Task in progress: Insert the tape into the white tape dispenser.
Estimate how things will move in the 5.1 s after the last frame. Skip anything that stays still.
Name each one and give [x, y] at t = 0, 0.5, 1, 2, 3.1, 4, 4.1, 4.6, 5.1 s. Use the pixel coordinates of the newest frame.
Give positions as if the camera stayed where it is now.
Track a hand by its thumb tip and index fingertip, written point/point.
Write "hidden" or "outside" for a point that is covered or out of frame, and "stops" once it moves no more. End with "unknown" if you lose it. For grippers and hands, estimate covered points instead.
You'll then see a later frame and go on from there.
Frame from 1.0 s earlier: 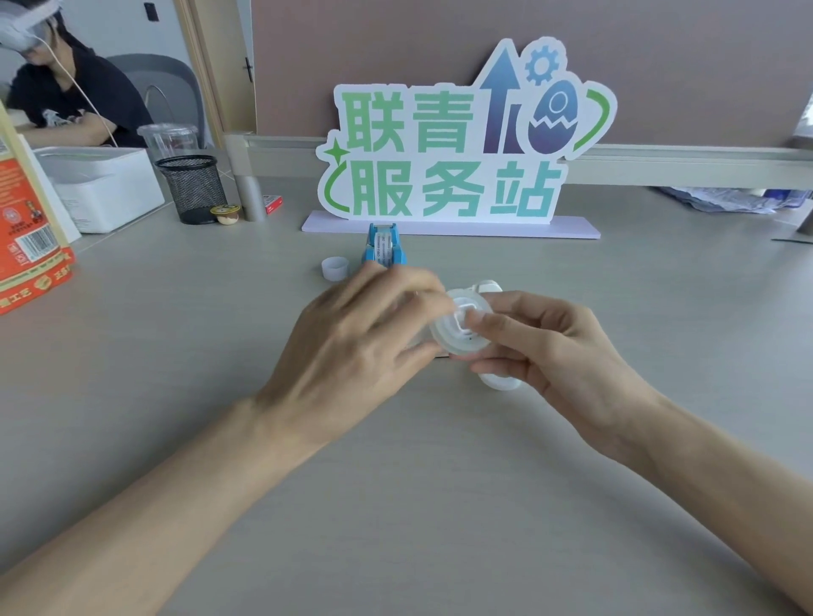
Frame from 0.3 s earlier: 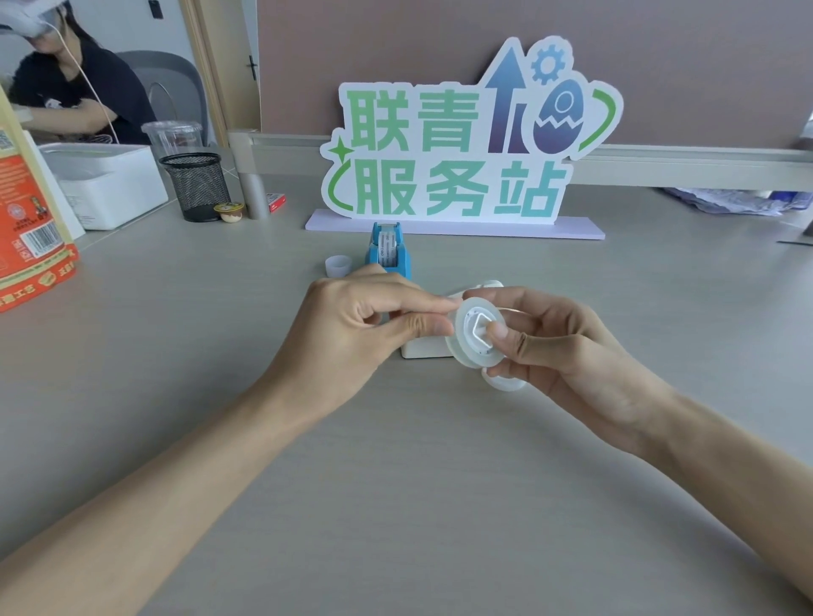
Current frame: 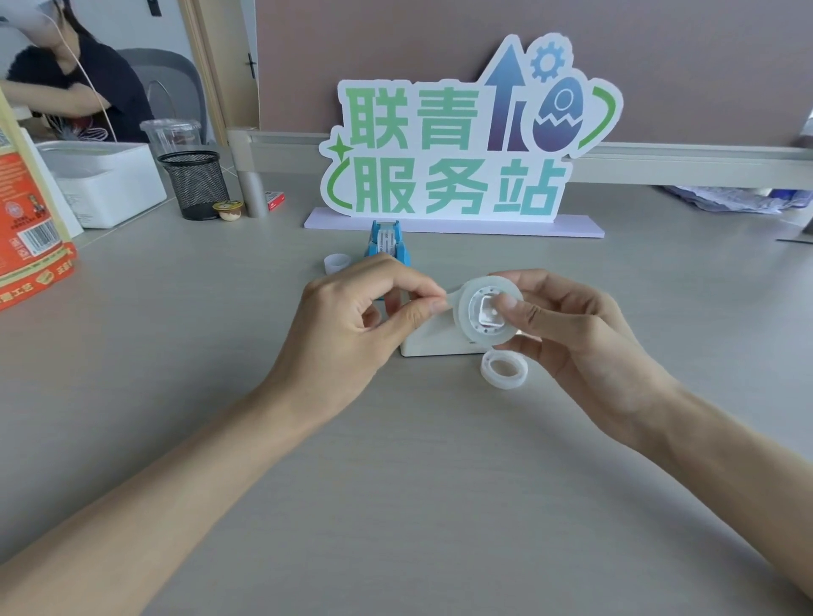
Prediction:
clear tape roll on white hub: [488, 311] [488, 280] [483, 288] [480, 295] [478, 296] [478, 296] [478, 293] [465, 297] [469, 249]
white tape dispenser: [443, 335] [443, 335] [443, 335] [443, 335] [443, 335] [456, 324] [455, 321] [468, 316] [470, 269]
left hand: [438, 302]/[437, 304] [427, 281]/[423, 288] [427, 283]/[425, 290] [412, 283]/[418, 289] [345, 315]/[369, 323] [382, 328]/[389, 331] [380, 323]/[388, 327] [444, 335]/[444, 313] [456, 291]/[437, 294]
right hand: [500, 304]/[479, 292] [510, 276]/[493, 254] [507, 285]/[490, 261] [499, 308]/[488, 263] [510, 303]/[492, 275] [479, 336]/[484, 264] [474, 335]/[493, 266] [473, 327]/[478, 293] [471, 273]/[477, 249]

